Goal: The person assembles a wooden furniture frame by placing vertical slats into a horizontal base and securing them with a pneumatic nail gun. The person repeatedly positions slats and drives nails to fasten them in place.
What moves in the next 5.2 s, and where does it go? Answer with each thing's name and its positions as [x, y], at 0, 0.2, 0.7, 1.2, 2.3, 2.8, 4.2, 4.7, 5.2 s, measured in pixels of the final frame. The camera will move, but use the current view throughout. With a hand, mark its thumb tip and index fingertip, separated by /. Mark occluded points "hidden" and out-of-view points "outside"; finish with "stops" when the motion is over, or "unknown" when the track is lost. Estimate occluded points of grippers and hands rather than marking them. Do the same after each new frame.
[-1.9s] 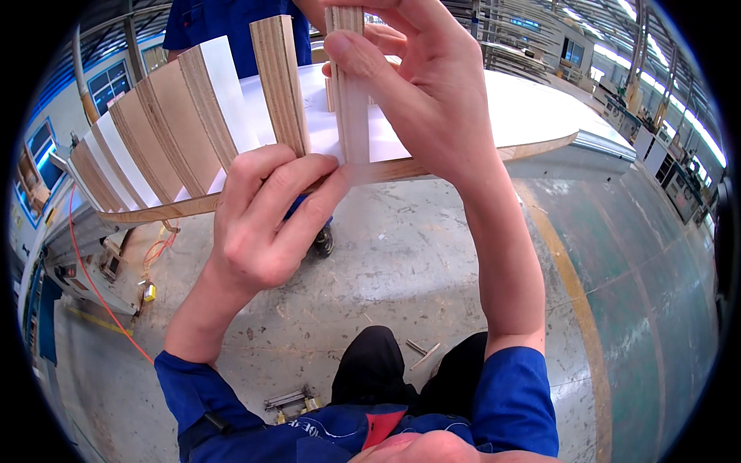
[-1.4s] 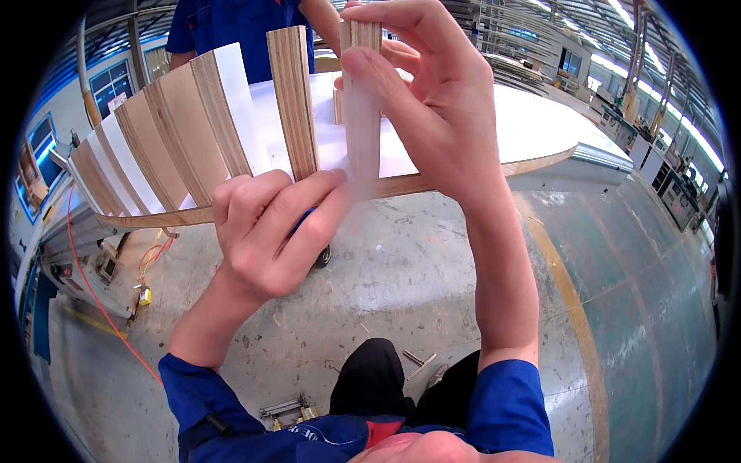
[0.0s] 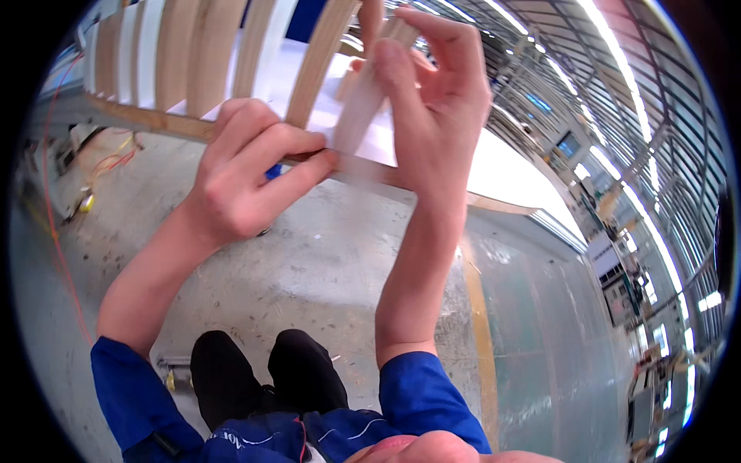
yellow pneumatic nail gun: [176, 375] [176, 375] [176, 375] [176, 375] [176, 375] [167, 374] [205, 381] stops
left hand: [299, 176]/[321, 150] [286, 178]/[307, 155] [293, 174]/[314, 154] [292, 176]/[313, 154] [162, 319]/[162, 325] [204, 401]/[192, 383] [234, 402]/[227, 388] stops
right hand: [376, 47]/[399, 16] [370, 45]/[390, 13] [357, 46]/[380, 12] [359, 52]/[383, 15] unknown

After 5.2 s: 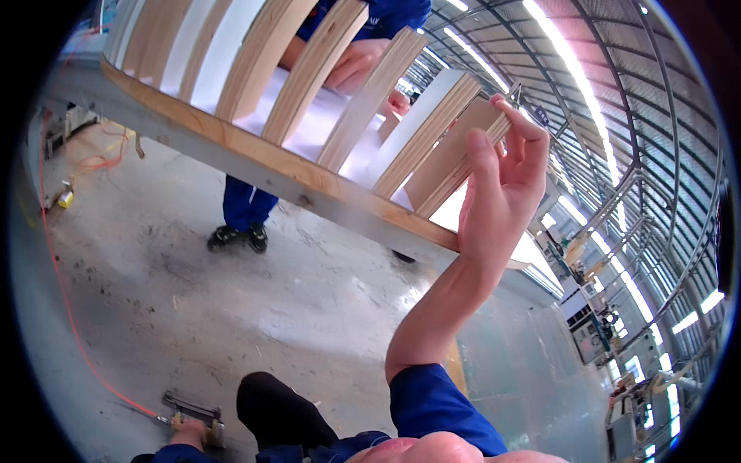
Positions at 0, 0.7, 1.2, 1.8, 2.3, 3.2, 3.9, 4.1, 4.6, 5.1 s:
plywood slat: [455, 157] [458, 156] [463, 159] [462, 159] [462, 161] [456, 157] [472, 163] [468, 156] [462, 160] [470, 157]

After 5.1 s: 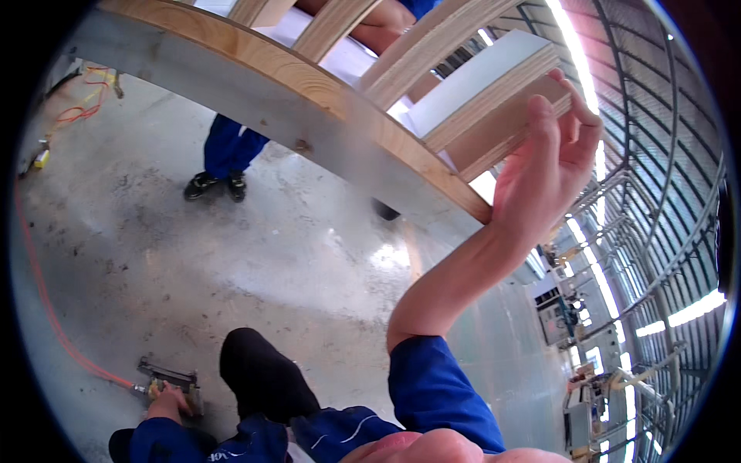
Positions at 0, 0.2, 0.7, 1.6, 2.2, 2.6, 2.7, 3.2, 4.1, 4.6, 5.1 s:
plywood slat: [507, 127] [505, 130] [503, 123] [489, 122] [493, 122] [495, 122] [496, 123] [494, 123] [489, 122] [499, 124] [496, 125]
yellow pneumatic nail gun: [171, 388] [170, 384] [169, 386] [169, 382] [167, 377] [169, 378] [170, 377] [187, 377] [209, 270] [280, 267] [348, 282]
left hand: [188, 410]/[177, 389] [185, 412]/[175, 392] [182, 410]/[172, 391] [186, 408]/[178, 392] [186, 403]/[180, 387] [184, 403]/[179, 388] [185, 402]/[179, 388] [190, 388]/[183, 380] [214, 282]/[209, 267] [262, 255]/[277, 250] [316, 251]/[341, 257]
right hand: [537, 98]/[563, 91] [535, 102]/[560, 93] [526, 95]/[551, 84] [518, 99]/[544, 91] unknown

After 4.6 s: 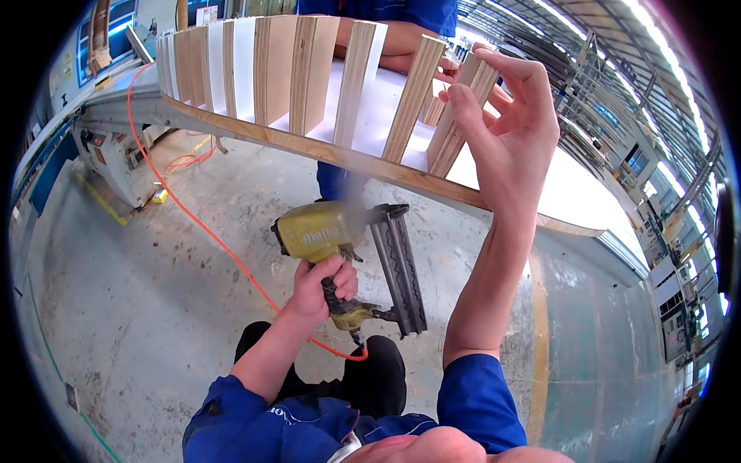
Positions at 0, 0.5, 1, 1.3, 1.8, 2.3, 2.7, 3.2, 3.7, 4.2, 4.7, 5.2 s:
plywood slat: [459, 118] [455, 122] [452, 133] [454, 126] [455, 122] [459, 122] [460, 121] [461, 123] [461, 126] [462, 118] stops
yellow pneumatic nail gun: [351, 264] [403, 274] [410, 277] [415, 278] [413, 282] [415, 284] [417, 286] [420, 292] [424, 296] [281, 284] [282, 337] [306, 371]
left hand: [335, 254]/[350, 251] [377, 250]/[394, 253] [391, 240]/[405, 249] [387, 244]/[410, 252] [387, 247]/[408, 253] [391, 253]/[409, 262] [389, 258]/[411, 265] [390, 265]/[409, 271] [391, 269]/[408, 272] [252, 270]/[276, 269] [292, 337]/[283, 338] [306, 376]/[302, 373]
right hand: [454, 90]/[480, 61] [455, 86]/[482, 59] [454, 83]/[480, 48] [456, 82]/[479, 50] [454, 82]/[482, 56] [452, 88]/[482, 58] [452, 86]/[482, 56] [450, 85]/[481, 54] [449, 88]/[479, 58] [445, 156]/[458, 109] [437, 186]/[442, 150] [440, 184]/[449, 154]

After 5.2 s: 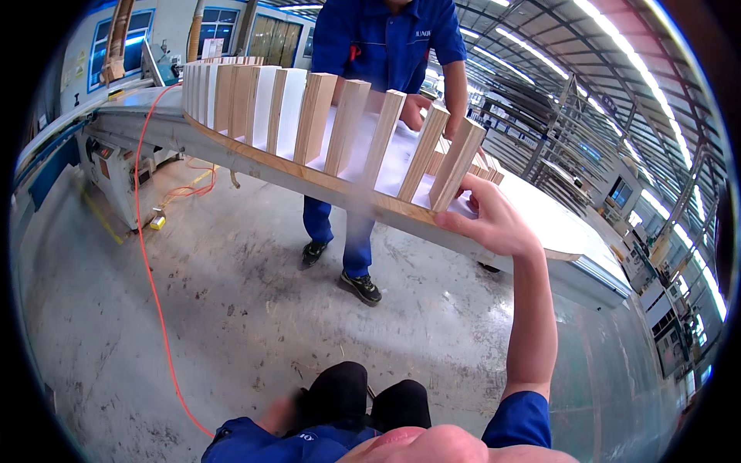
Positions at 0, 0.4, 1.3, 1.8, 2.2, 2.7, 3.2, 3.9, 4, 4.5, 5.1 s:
plywood slat: hidden hidden [497, 178] [540, 174] [540, 193] [488, 189] [483, 179] stops
right hand: [439, 218]/[443, 196] [462, 193]/[458, 200] [496, 186]/[497, 165] [561, 175]/[554, 167] [566, 162]/[552, 160] [488, 142]/[491, 149] [476, 193]/[481, 135] [471, 225]/[465, 202] [470, 225]/[466, 205] [469, 225]/[471, 216] [469, 226]/[471, 212]

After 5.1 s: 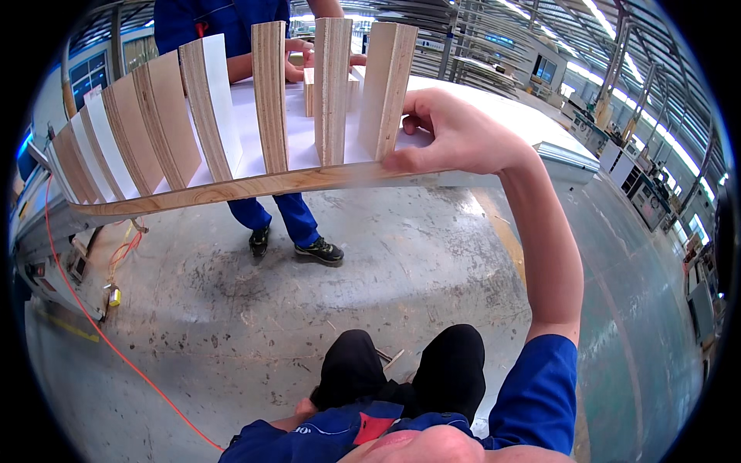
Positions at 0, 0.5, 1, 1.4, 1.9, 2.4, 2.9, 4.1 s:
yellow pneumatic nail gun: hidden hidden hidden hidden hidden hidden [309, 381] [379, 260]
left hand: [316, 406]/[311, 405] [317, 406]/[312, 405] [316, 403]/[312, 402] [313, 404]/[311, 404] [314, 404]/[312, 405] [315, 405]/[312, 404] [314, 388]/[307, 390] [345, 243]/[358, 239]
right hand: [390, 163]/[387, 141] [393, 164]/[391, 144] [445, 31]/[439, 1] [416, 30]/[402, 5] [403, 40]/[386, 18] [402, 37]/[389, 18] [398, 44]/[384, 20] [392, 44]/[376, 21]

